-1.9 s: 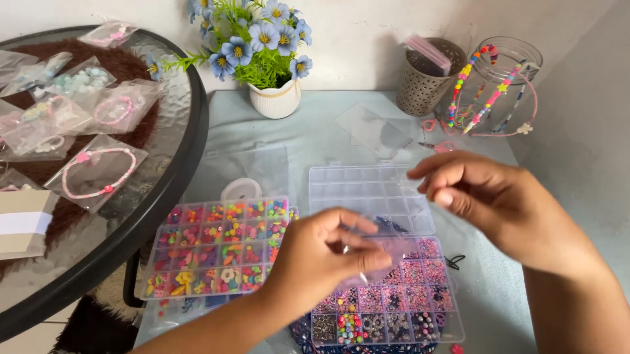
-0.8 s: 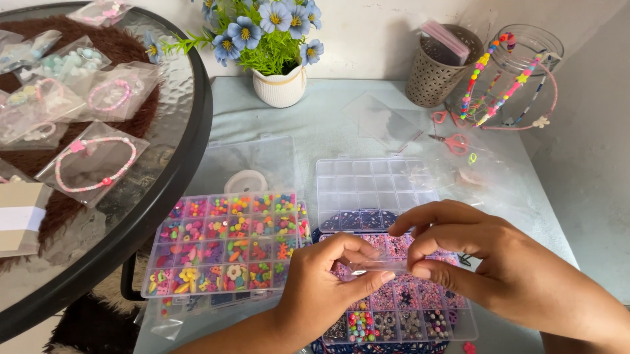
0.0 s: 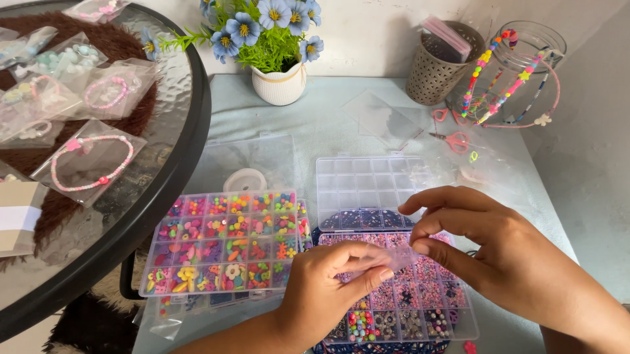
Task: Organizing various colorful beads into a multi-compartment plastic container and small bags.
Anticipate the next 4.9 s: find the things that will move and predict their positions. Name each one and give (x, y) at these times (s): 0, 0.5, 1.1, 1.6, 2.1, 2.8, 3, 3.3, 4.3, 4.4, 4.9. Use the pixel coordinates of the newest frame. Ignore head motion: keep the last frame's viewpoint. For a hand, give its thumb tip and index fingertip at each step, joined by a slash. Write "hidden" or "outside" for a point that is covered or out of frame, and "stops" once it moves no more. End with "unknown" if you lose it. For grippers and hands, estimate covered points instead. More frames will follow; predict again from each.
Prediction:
small clear plastic bag: (396, 258) (390, 265) (382, 259) (378, 245) (386, 251) (394, 251) (390, 253) (390, 250) (375, 233) (381, 242) (391, 261)
left hand: (388, 275)/(382, 258) (393, 280)/(388, 258) (389, 277)/(384, 248) (381, 259)/(387, 254) (382, 262)/(390, 246) (387, 280)/(389, 268) (384, 278)/(388, 273) (389, 277)/(391, 267) (367, 242)/(370, 236) (370, 249)/(374, 241) (379, 271)/(388, 256)
right hand: (424, 246)/(412, 248) (409, 267)/(403, 255) (410, 262)/(400, 259) (405, 250)/(396, 246) (406, 232)/(401, 225) (427, 205)/(428, 205) (429, 205)/(430, 205) (428, 215)/(427, 213) (412, 239)/(410, 235) (406, 251)/(402, 242) (396, 249)/(389, 240)

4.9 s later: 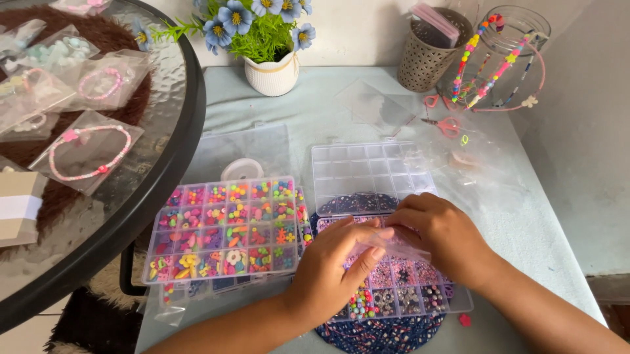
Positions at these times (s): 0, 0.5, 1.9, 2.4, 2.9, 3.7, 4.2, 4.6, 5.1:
small clear plastic bag: (389, 242) (387, 236) (251, 212) (339, 261) outside (397, 348) outside (384, 341) (384, 308)
compartment box of pink beads: (391, 265) (392, 270) (393, 269) (393, 272) (402, 247) (358, 120) stops
compartment box of multicolored beads: (223, 229) (223, 229) (223, 229) (223, 229) (223, 229) (223, 229) (266, 216) (397, 251) (408, 261)
left hand: (379, 250)/(387, 236) (372, 246)/(385, 238) (262, 219)/(282, 210) (340, 266)/(354, 261) outside (399, 349)/(409, 345) outside outside (383, 312)/(398, 314)
right hand: (393, 231)/(386, 224) (391, 222)/(386, 217) (560, 145)/(461, 177) (446, 323)/(427, 279) (488, 271)/(452, 253) (319, 231)/(310, 167) (312, 264)/(291, 232) (451, 310)/(427, 271) (477, 165)/(480, 143)

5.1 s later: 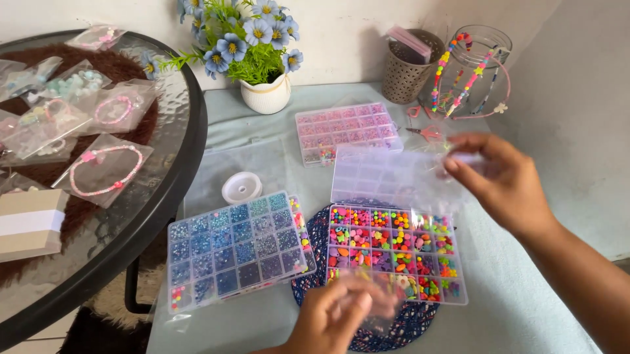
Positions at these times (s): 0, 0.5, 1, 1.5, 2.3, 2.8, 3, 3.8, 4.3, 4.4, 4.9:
small clear plastic bag: (372, 295) (320, 210) (307, 216) (390, 194) (419, 190) (416, 184) (424, 187) (430, 186) (428, 181) (430, 175) (421, 204)
left hand: (371, 297)/(385, 300) (328, 241)/(331, 213) (318, 209)/(315, 201) (372, 194)/(378, 193) (411, 175)/(411, 164) (421, 178)/(420, 162) (424, 187)/(422, 163) (423, 175)/(424, 168) (422, 184)/(421, 176) (420, 183)/(417, 175) (415, 217)/(373, 128)
right hand: (450, 165)/(453, 145) (420, 158)/(424, 124) (450, 189)/(435, 184) (430, 227)/(439, 170) (429, 195)/(427, 191) (427, 199)/(426, 196) (426, 202)/(424, 195) (429, 202)/(426, 197) (428, 200)/(424, 193) (429, 200)/(427, 194) (440, 205)/(427, 214)

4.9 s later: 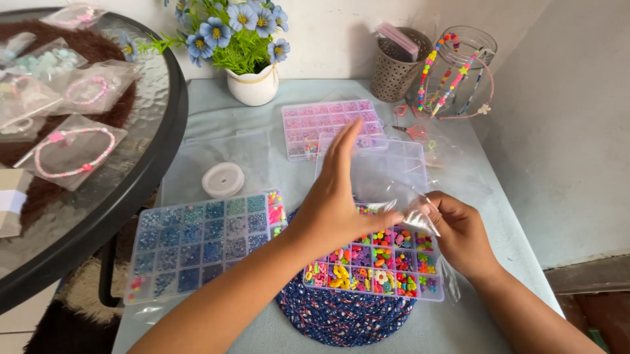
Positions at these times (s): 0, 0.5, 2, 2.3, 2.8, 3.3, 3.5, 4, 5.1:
small clear plastic bag: (406, 205) (377, 250) (320, 175) (318, 164) (331, 131) (334, 139) (335, 139) (337, 141) (345, 135)
compartment box of multicolored beads: (373, 251) (373, 251) (375, 248) (369, 223) (361, 187) stops
left hand: (398, 217)/(358, 125) (372, 271)/(369, 237) (312, 201)/(304, 178) (308, 182)/(301, 161) (329, 149)/(323, 126) (329, 159)/(327, 133) (329, 158)/(327, 133) (330, 158)/(328, 133) (346, 153)/(339, 129)
right hand: (424, 206)/(412, 215) (383, 255)/(388, 258) (415, 195)/(425, 181) (415, 164)/(424, 151) (392, 134)/(402, 123) (377, 156)/(371, 150) (373, 156)/(369, 150) (367, 166)/(365, 161) (362, 130)/(363, 125)

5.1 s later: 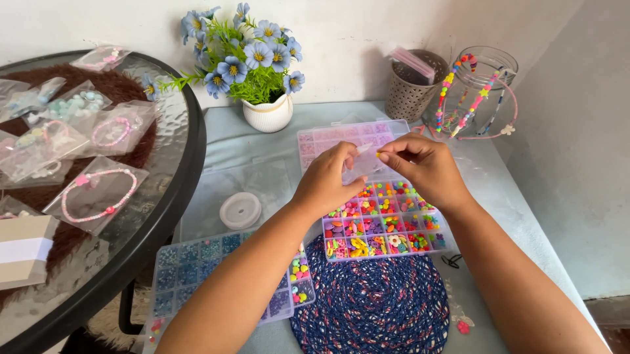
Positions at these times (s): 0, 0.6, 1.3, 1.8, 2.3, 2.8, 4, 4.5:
right hand: (379, 158)/(381, 153) (388, 190)/(380, 188) (384, 194)/(375, 188) (377, 160)/(377, 150) (397, 195)/(387, 194) (397, 187)/(384, 190) (395, 158)/(394, 153) (406, 164)/(399, 159)

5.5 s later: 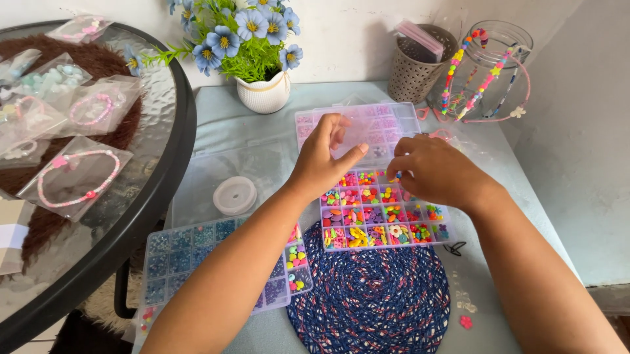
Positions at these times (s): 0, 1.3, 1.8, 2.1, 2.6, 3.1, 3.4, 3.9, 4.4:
small clear plastic bag: (358, 134) (359, 135) (359, 137) (400, 177) (403, 189) (387, 218) (385, 214) (378, 223) (414, 230)
compartment box of multicolored beads: (384, 207) (387, 209) (405, 223) (427, 247) (425, 249) (425, 249) (424, 248) (424, 254) (459, 256)
round navy woven mat: (368, 282) (368, 282) (368, 282) (368, 282) (368, 282) (365, 289) (364, 287) (362, 279) (367, 267)
left hand: (362, 149)/(347, 128) (363, 150)/(347, 128) (363, 152)/(349, 129) (392, 196)/(391, 167) (379, 205)/(371, 163) (337, 230)/(325, 214) (338, 219)/(322, 219) (335, 209)/(322, 211) (350, 204)/(350, 184)
right hand: (403, 174)/(392, 178) (397, 186)/(389, 191) (421, 198)/(413, 204) (439, 225)/(423, 218) (444, 197)/(445, 184) (411, 284)/(414, 225) (416, 311)/(405, 229) (420, 311)/(403, 246) (436, 313)/(441, 253)

